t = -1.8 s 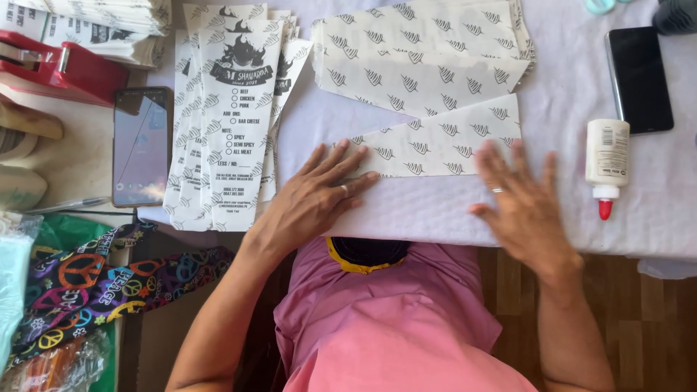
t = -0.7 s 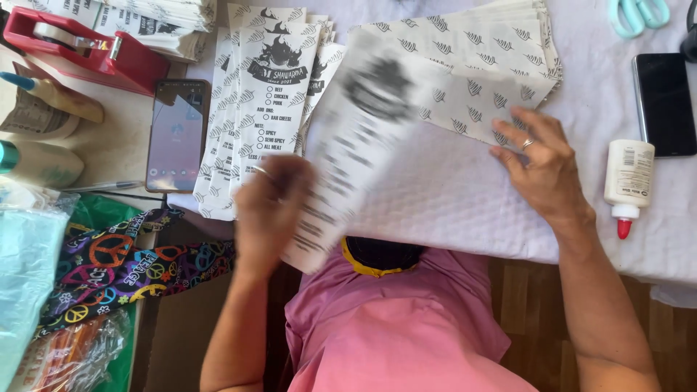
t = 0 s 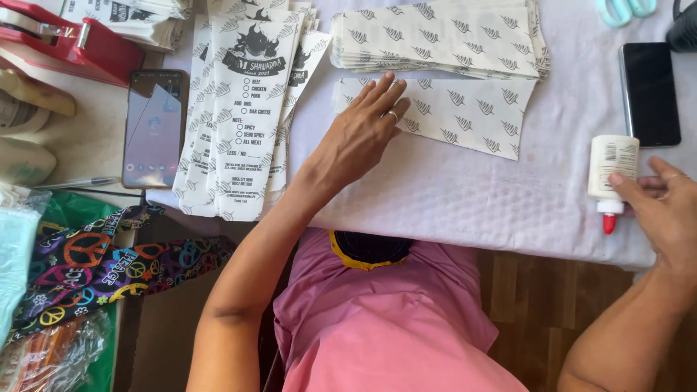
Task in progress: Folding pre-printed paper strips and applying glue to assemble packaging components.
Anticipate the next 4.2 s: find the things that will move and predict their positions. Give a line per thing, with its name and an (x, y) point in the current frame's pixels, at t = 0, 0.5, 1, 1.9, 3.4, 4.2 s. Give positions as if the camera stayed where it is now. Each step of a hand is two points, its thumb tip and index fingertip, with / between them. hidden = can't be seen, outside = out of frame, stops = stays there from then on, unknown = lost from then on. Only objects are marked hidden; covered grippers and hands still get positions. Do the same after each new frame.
white glue bottle with red tip: (612, 176) (625, 173) (522, 164) (534, 165) (604, 172) (604, 172)
tapered printed paper sleeve: (441, 112) (439, 142) (452, 140) (440, 139) (438, 141) (434, 144)
left hand: (392, 124)/(406, 100) (401, 166)/(401, 158) (396, 141)/(384, 145) (393, 131)/(385, 137) (419, 219)/(423, 164) (421, 222)/(412, 169)
right hand: (616, 174)/(652, 158) (620, 188)/(644, 159) (513, 173)/(547, 168) (526, 172)/(557, 165) (447, 208)/(462, 156) (498, 208)/(516, 156)

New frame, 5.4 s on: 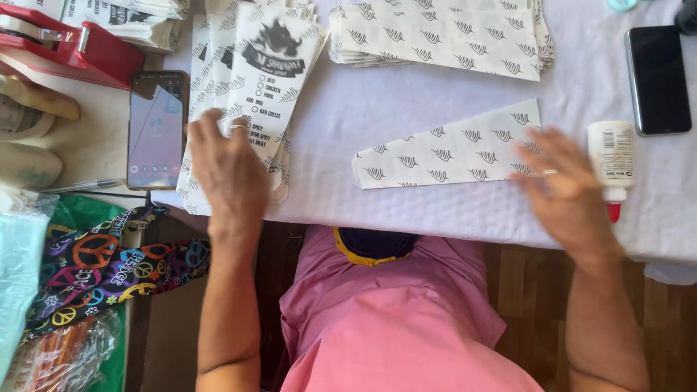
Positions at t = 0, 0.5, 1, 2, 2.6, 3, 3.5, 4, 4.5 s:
white glue bottle with red tip: (611, 162) (622, 170) (596, 181) (626, 181) (472, 168) (411, 155) (612, 170) (615, 179) (615, 179)
tapered printed paper sleeve: (265, 103) (257, 122) stops
tapered printed paper sleeve: (455, 149) (456, 153) (454, 143) (462, 142) (462, 126) (462, 118) (458, 148) (453, 152) (449, 155)
left hand: (232, 146)/(244, 120) (407, 176)/(404, 156) (399, 158)/(397, 160) (394, 133)/(384, 136) (396, 126)/(390, 129) (403, 126)/(393, 125) (394, 185)/(413, 169) (382, 201)/(407, 168) (436, 252)/(440, 175)
right hand: (518, 171)/(523, 146) (623, 174)/(637, 162) (586, 190)/(620, 176) (618, 184)/(651, 185) (466, 176)/(496, 167) (416, 169)/(443, 152) (629, 152)/(650, 133) (477, 230)/(485, 169) (521, 213)/(521, 176)

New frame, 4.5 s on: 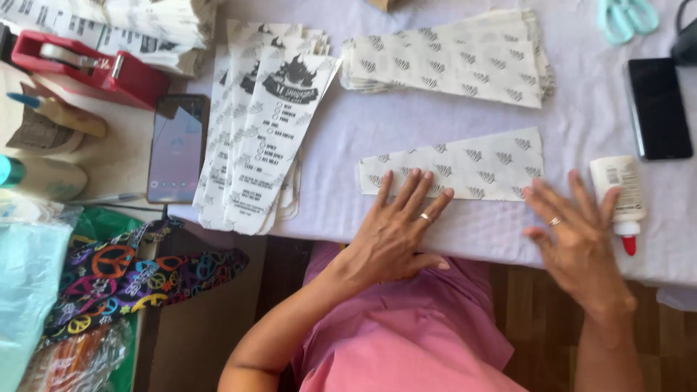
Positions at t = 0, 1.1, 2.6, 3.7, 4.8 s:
white glue bottle with red tip: (619, 196) (618, 176) (622, 180) (572, 170) (631, 177)
tapered printed paper sleeve: (457, 169) (260, 124) stops
tapered printed paper sleeve: (449, 66) (463, 154) (467, 146) (461, 144) (462, 150)
left hand: (444, 263)/(448, 188) (413, 174)/(418, 143) (407, 147)/(395, 152) (402, 146)/(393, 156) (435, 227)/(444, 173)
right hand: (528, 226)/(527, 190) (591, 172)/(620, 143) (610, 181)/(656, 186) (564, 172)/(603, 171) (630, 168)/(662, 147)

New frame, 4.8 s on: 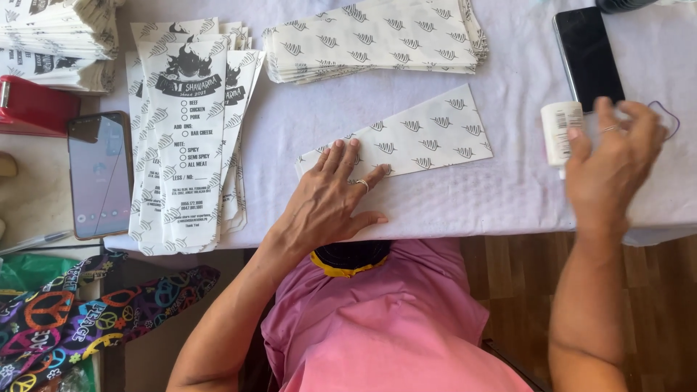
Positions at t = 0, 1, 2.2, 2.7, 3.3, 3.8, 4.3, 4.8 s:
white glue bottle with red tip: (565, 139) (574, 138) (584, 137) (481, 158) (578, 151) (483, 162) (372, 165) (560, 139)
tapered printed paper sleeve: (401, 137) (399, 164) (204, 148) stops
tapered printed paper sleeve: (374, 39) (374, 39) (409, 141) (413, 137) (421, 137) (411, 138) (420, 127) (411, 142)
left hand: (387, 218)/(387, 162) (385, 240)/(385, 193) (371, 180)/(367, 162) (355, 153)/(351, 157) (356, 150)/(350, 156) (353, 146)/(349, 154) (353, 148)/(352, 145) (365, 179)/(370, 176)
right hand: (564, 130)/(590, 106) (467, 98)/(479, 74) (587, 151)/(598, 136) (470, 171)/(504, 150) (567, 153)/(598, 145) (477, 167)/(505, 149) (371, 176)/(394, 152) (571, 127)/(595, 102)

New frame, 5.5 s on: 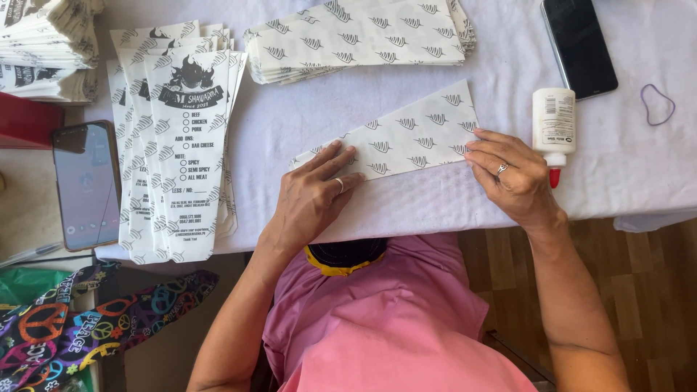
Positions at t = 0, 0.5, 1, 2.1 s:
left hand: (351, 183)/(362, 178) (357, 200)/(366, 177) (351, 204)/(339, 198) (435, 180)/(393, 120)
right hand: (470, 151)/(464, 155) (403, 219)/(396, 160) (455, 197)/(448, 155) (428, 167)/(431, 99)

